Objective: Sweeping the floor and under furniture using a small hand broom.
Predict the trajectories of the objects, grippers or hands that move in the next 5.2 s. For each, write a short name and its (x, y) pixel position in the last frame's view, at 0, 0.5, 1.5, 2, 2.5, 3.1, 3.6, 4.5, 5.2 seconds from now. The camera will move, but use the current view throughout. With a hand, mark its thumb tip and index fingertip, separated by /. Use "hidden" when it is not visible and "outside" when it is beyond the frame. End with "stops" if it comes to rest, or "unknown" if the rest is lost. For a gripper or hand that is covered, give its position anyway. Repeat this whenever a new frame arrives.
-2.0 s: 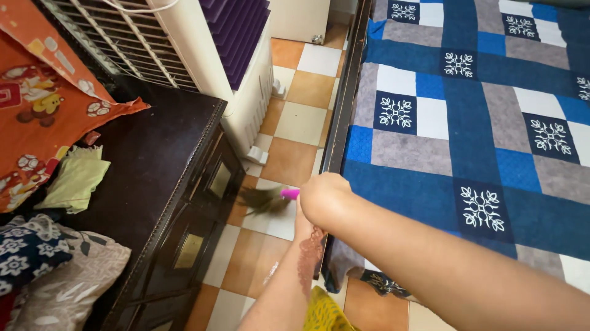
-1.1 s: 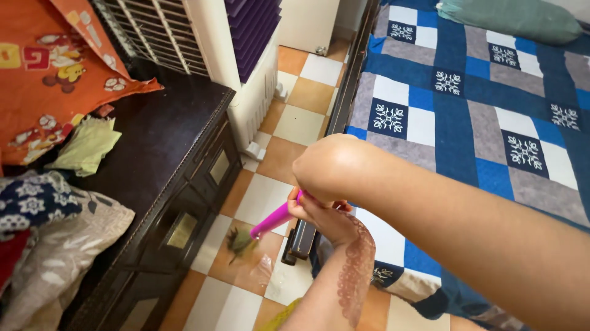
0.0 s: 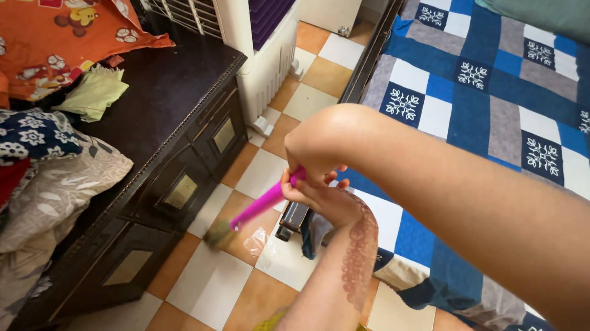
grass hand broom with pink handle: (251, 211) (274, 232) (280, 232) (255, 198) (254, 190) (284, 170) (283, 173) (249, 150) (236, 186)
left hand: (294, 183)/(293, 167) (301, 202)/(311, 186) (285, 180)/(287, 169) (312, 178)/(318, 179) (286, 168)/(300, 155) (298, 151)/(312, 143) (294, 166)/(307, 169) (305, 124)/(304, 144) (299, 161)/(301, 173)
right hand: (323, 182)/(317, 183) (308, 204)/(308, 201) (316, 191)/(311, 186) (291, 203)/(285, 196) (290, 184)/(295, 183) (324, 180)/(317, 170) (315, 171)/(311, 160) (295, 163)/(289, 143) (300, 170)/(299, 167)

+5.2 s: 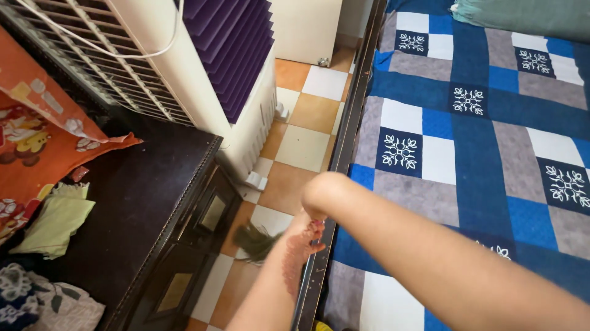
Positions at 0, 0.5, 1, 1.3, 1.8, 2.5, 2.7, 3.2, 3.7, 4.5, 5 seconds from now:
grass hand broom with pink handle: (265, 243) (281, 174) (299, 199) (305, 150) (301, 198) (326, 187) (322, 226) (325, 159) (317, 184) (317, 171) (322, 154)
left hand: (321, 206)/(323, 216) (309, 175)/(309, 168) (327, 191)/(329, 184) (320, 172)/(340, 173) (338, 192)/(336, 188) (337, 209)/(346, 208) (333, 242)/(343, 249) (310, 190)/(319, 184) (305, 186)/(313, 191) (300, 171)/(305, 179) (304, 170)/(305, 180)
right hand: (325, 218)/(322, 213) (324, 195)/(324, 192) (335, 204)/(336, 203) (331, 209)/(332, 209) (364, 229)/(362, 230) (320, 258)/(317, 258) (319, 259)/(316, 258) (316, 195)/(310, 199) (300, 194)/(293, 194) (295, 176)/(288, 178) (304, 167)/(296, 169)

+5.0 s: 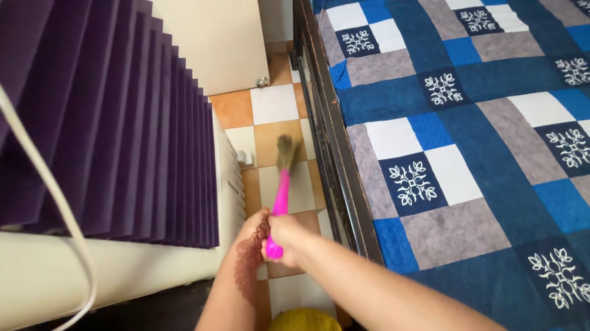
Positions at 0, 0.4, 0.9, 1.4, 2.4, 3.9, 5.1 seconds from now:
grass hand broom with pink handle: (283, 186) (276, 195) (255, 195) (270, 194) (279, 181) (313, 208) (273, 145)
left hand: (270, 209)/(276, 221) (267, 219)/(270, 232) (241, 215)/(257, 217) (243, 204)/(251, 210) (264, 201)/(272, 205) (279, 189)/(284, 190) (279, 180)/(287, 187)
right hand: (269, 214)/(261, 221) (266, 234)/(257, 242) (250, 213)/(244, 220) (249, 206)/(241, 210) (276, 207)/(272, 215) (355, 188)/(352, 180) (290, 180)/(289, 185)

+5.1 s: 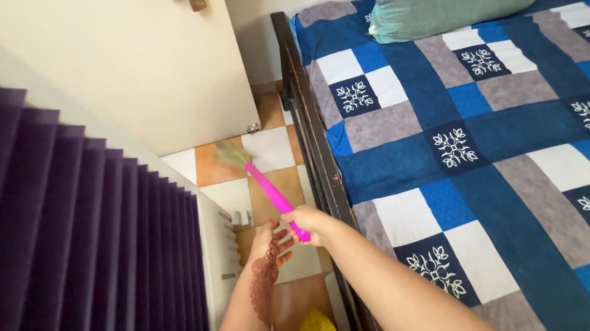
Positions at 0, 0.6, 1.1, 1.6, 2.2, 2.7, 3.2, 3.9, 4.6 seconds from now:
grass hand broom with pink handle: (262, 182) (276, 182) (294, 183) (294, 170) (279, 162) (264, 190) (277, 197) (283, 120) (264, 159)
left hand: (270, 219)/(280, 223) (269, 205)/(282, 207) (280, 194)/(290, 203) (280, 185)/(288, 192) (263, 179)/(268, 182) (259, 179)/(262, 182) (258, 180)/(262, 185) (293, 139)/(271, 136) (271, 163)/(266, 152)
right hand: (282, 218)/(282, 224) (285, 206)/(285, 212) (279, 213)/(276, 219) (283, 196)/(279, 200) (316, 182)/(319, 185) (280, 202)/(287, 206) (295, 210)/(299, 206) (304, 88)/(286, 84) (269, 143)/(268, 131)

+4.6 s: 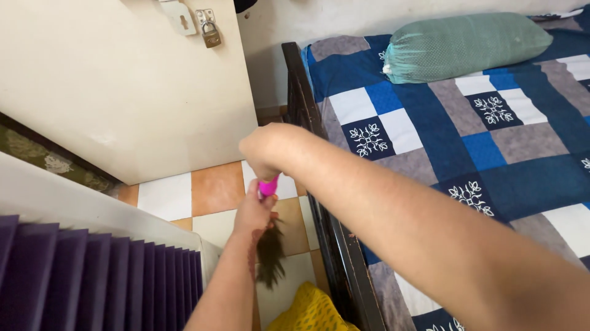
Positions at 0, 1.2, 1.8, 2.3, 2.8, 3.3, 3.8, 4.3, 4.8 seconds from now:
grass hand broom with pink handle: (267, 195) (272, 200) (267, 181) (224, 210) (261, 184) (267, 166) (319, 161) (309, 193) (320, 145)
left hand: (273, 196)/(268, 183) (285, 208)/(274, 194) (283, 189)/(275, 176) (260, 205)/(252, 198) (287, 174)/(275, 170) (281, 173)/(278, 152) (330, 170)/(325, 156) (331, 211)/(333, 199) (305, 153)/(305, 142)
right hand: (275, 182)/(274, 168) (287, 200)/(291, 196) (289, 185)/(287, 179) (268, 204)/(258, 199) (282, 136)/(276, 132) (280, 164)/(286, 150) (340, 170)/(348, 165) (326, 214)/(324, 211) (343, 148)/(345, 154)

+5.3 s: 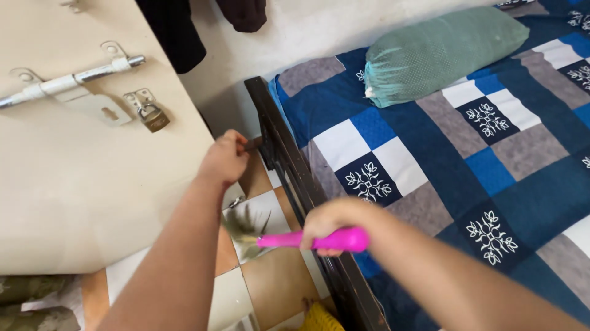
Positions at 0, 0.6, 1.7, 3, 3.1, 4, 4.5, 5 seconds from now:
grass hand broom with pink handle: (281, 240) (282, 209) (276, 164) (278, 189) (281, 203) (274, 217) (273, 195) (261, 202)
cream door with latch and padlock: (92, 152) (104, 137) (115, 124) (129, 263) (121, 280) (124, 297) stops
small dark blue packet: hidden hidden hidden (222, 174) (222, 174) (222, 174) (171, 203) (167, 210)
left hand: (244, 155)/(241, 143) (170, 122)/(164, 105) (137, 85)/(159, 55) (198, 230)/(193, 217) (195, 244)/(192, 227) (244, 235)/(233, 220) (246, 233)/(238, 226) (241, 236)/(236, 230)
right hand: (304, 248)/(313, 252) (301, 222)/(313, 227) (277, 154)/(276, 160) (282, 213)/(285, 213) (282, 234)/(282, 233) (282, 250)/(283, 240) (295, 225)/(291, 211) (293, 222)/(285, 201)

